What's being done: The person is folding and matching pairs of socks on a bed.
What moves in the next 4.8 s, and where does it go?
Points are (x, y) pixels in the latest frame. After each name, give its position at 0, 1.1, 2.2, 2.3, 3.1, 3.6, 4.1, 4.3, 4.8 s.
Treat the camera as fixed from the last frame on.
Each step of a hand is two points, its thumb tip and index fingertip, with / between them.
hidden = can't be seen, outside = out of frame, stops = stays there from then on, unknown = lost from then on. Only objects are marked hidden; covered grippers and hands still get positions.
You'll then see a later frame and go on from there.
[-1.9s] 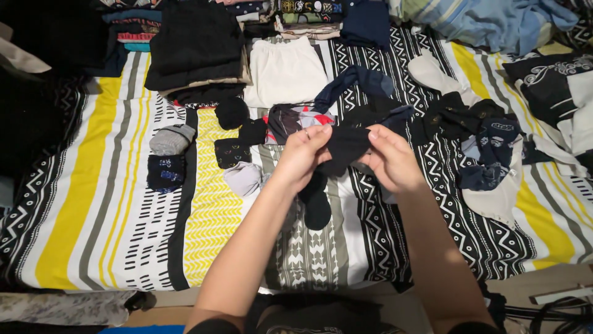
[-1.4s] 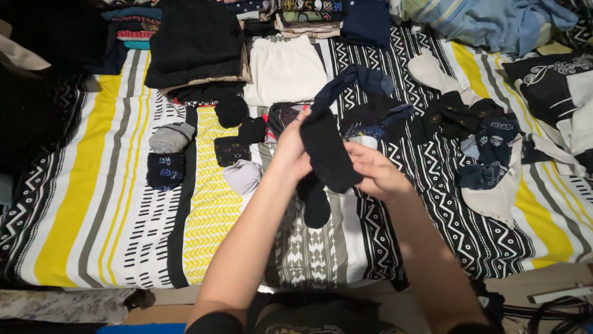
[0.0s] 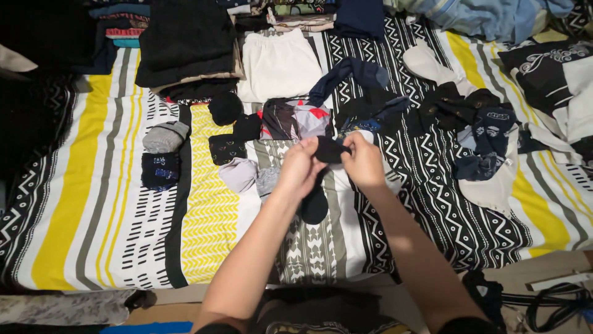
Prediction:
black ankle sock with grey lettering: (331, 150) (336, 148) (335, 135) (335, 135) (335, 170) (357, 169) (344, 190) (344, 189) (352, 195)
white and grey sock: (363, 137) (363, 137) (363, 137) (363, 137) (363, 137) (363, 137) (363, 137) (363, 137) (439, 142)
left hand: (319, 143)/(326, 144) (326, 151)/(320, 140) (297, 122)/(310, 126) (288, 119)/(299, 124) (311, 167)/(294, 170) (336, 158)/(337, 154) (335, 166)/(327, 163) (330, 170)/(325, 156) (369, 135)/(362, 110)
right hand: (346, 151)/(347, 143) (350, 155)/(347, 143) (386, 110)/(360, 109) (394, 109)/(362, 108) (370, 178)/(367, 172) (362, 198)/(373, 196) (348, 190)/(357, 192) (349, 189)/(362, 189) (442, 161)/(457, 153)

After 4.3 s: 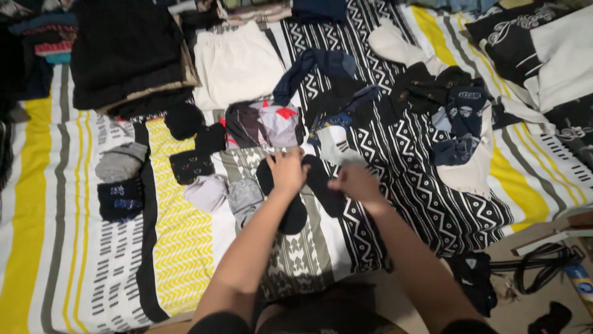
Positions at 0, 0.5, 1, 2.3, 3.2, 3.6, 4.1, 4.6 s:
black ankle sock with grey lettering: hidden hidden (339, 105) (395, 96) (423, 109) (363, 134) (275, 150) (334, 150)
long black sock with small logo: hidden hidden hidden (401, 121) (450, 136) (407, 150) (407, 133) (416, 105)
white and grey sock: (334, 144) (412, 127) (425, 158) stops
navy patterned sock: (343, 110) (343, 110) (427, 137) hidden (408, 153) stops
left hand: (307, 166)/(300, 153) (343, 125)/(333, 99) (363, 125)/(368, 105) (379, 68)/(379, 53) (396, 118)/(408, 97) (365, 108)/(367, 109) (262, 128)/(268, 128) (313, 140)/(324, 130)
right hand: (329, 184)/(342, 182) (419, 143)/(432, 133) (400, 155)/(411, 135) (422, 113)/(425, 98) (463, 79)/(455, 71) (388, 114)/(389, 95) (412, 120)/(407, 118) (337, 144)/(332, 135)

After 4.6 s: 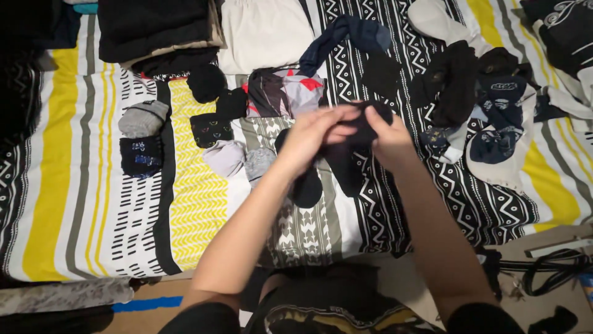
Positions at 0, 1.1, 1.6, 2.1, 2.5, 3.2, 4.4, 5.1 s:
black ankle sock with grey lettering: (346, 173) (357, 178) (354, 143) (349, 156) (342, 158) (346, 148) (352, 146) (343, 156)
black ankle sock with grey lettering: (357, 125) (357, 154) (354, 133) (349, 150) (342, 154) (347, 147) (352, 144) (343, 155)
left hand: (336, 111)/(348, 102) (346, 137)/(346, 126) (352, 110)/(349, 101) (335, 134)/(332, 118) (336, 199)/(346, 179) (341, 153)/(330, 150) (339, 153)/(340, 147) (329, 160)/(339, 153)
right hand: (361, 119)/(356, 108) (356, 145)/(353, 132) (354, 142)/(351, 134) (373, 165)/(371, 146) (361, 188)/(348, 175) (354, 160)/(355, 152) (348, 162)/(353, 148) (355, 160)/(347, 153)

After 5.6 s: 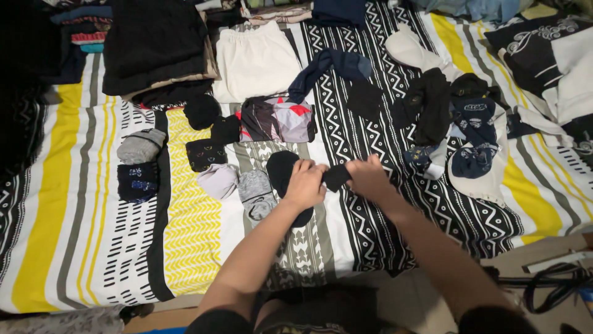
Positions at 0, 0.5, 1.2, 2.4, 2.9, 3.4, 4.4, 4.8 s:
black ankle sock with grey lettering: (336, 176) (332, 147) (264, 160) (213, 128) (197, 128) stops
black ankle sock with grey lettering: (336, 175) (332, 145) (263, 158) (213, 127) (197, 127) stops
plain black sock: (365, 98) (365, 98) (365, 98) (365, 98) (365, 98) (378, 97) (329, 112) (343, 159)
left hand: (323, 183)/(327, 170) (329, 156)/(319, 165) (237, 160)/(224, 148) (198, 116)/(194, 116) (346, 122)/(356, 101) (377, 111)/(376, 102) (313, 68)/(308, 66) (336, 150)/(330, 142)
right hand: (346, 183)/(349, 171) (339, 148)/(350, 139) (276, 148)/(281, 140) (328, 147)/(325, 140) (416, 139)/(425, 122) (410, 159)/(421, 140) (383, 146)/(356, 121) (353, 149)/(342, 142)

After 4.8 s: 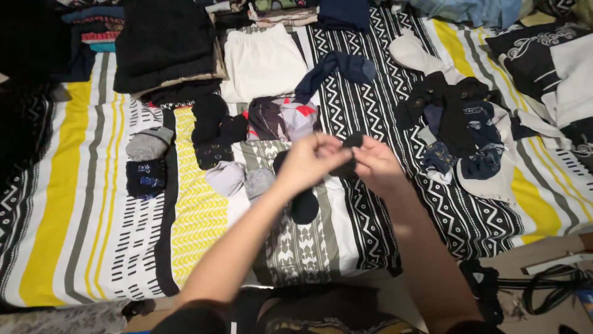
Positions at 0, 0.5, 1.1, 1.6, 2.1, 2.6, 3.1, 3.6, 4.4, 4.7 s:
plain black sock: (347, 158) (344, 158) (340, 150) (336, 151) (331, 155) (324, 165) (344, 165) (337, 161) (350, 169) (336, 166)
left hand: (341, 149)/(335, 142) (331, 159)/(333, 148) (332, 155)/(330, 144) (306, 140)/(308, 130) (319, 153)/(315, 128) (299, 158)/(296, 141) (333, 179)/(332, 155) (331, 165)/(335, 152) (321, 163)/(342, 154) (318, 143)/(344, 151)
right hand: (357, 149)/(346, 142) (363, 152)/(352, 150) (343, 157)/(365, 136) (371, 143)/(352, 143) (338, 171)/(340, 161) (342, 165)/(340, 158) (358, 157)/(353, 147) (348, 159)/(344, 146) (364, 139)/(351, 146) (354, 143)/(348, 148)

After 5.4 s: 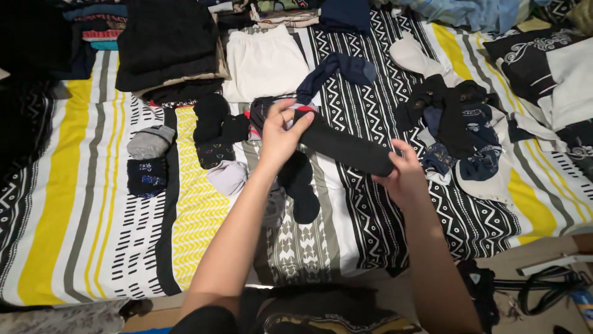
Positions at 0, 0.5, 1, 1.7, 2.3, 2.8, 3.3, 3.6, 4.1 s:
plain black sock: (343, 146) (346, 141) (340, 159) (344, 186) (347, 191) stops
long black sock with small logo: (454, 123) (454, 123) (454, 123) (454, 123) (452, 121) (414, 150) (376, 154) (355, 151) (339, 140)
left hand: (311, 116)/(303, 119) (327, 122)/(326, 104) (320, 132)/(310, 129) (349, 180)/(345, 160) (349, 203)/(339, 160) (378, 152)/(374, 127) (317, 158)/(328, 139) (305, 124)/(312, 131) (332, 143)/(337, 130)
right hand: (394, 154)/(388, 145) (376, 173)/(371, 166) (378, 188)/(372, 191) (346, 198)/(359, 204) (446, 152)/(453, 142) (426, 123)/(419, 123) (418, 122)/(407, 126) (397, 124)/(388, 125) (340, 154)/(340, 144)

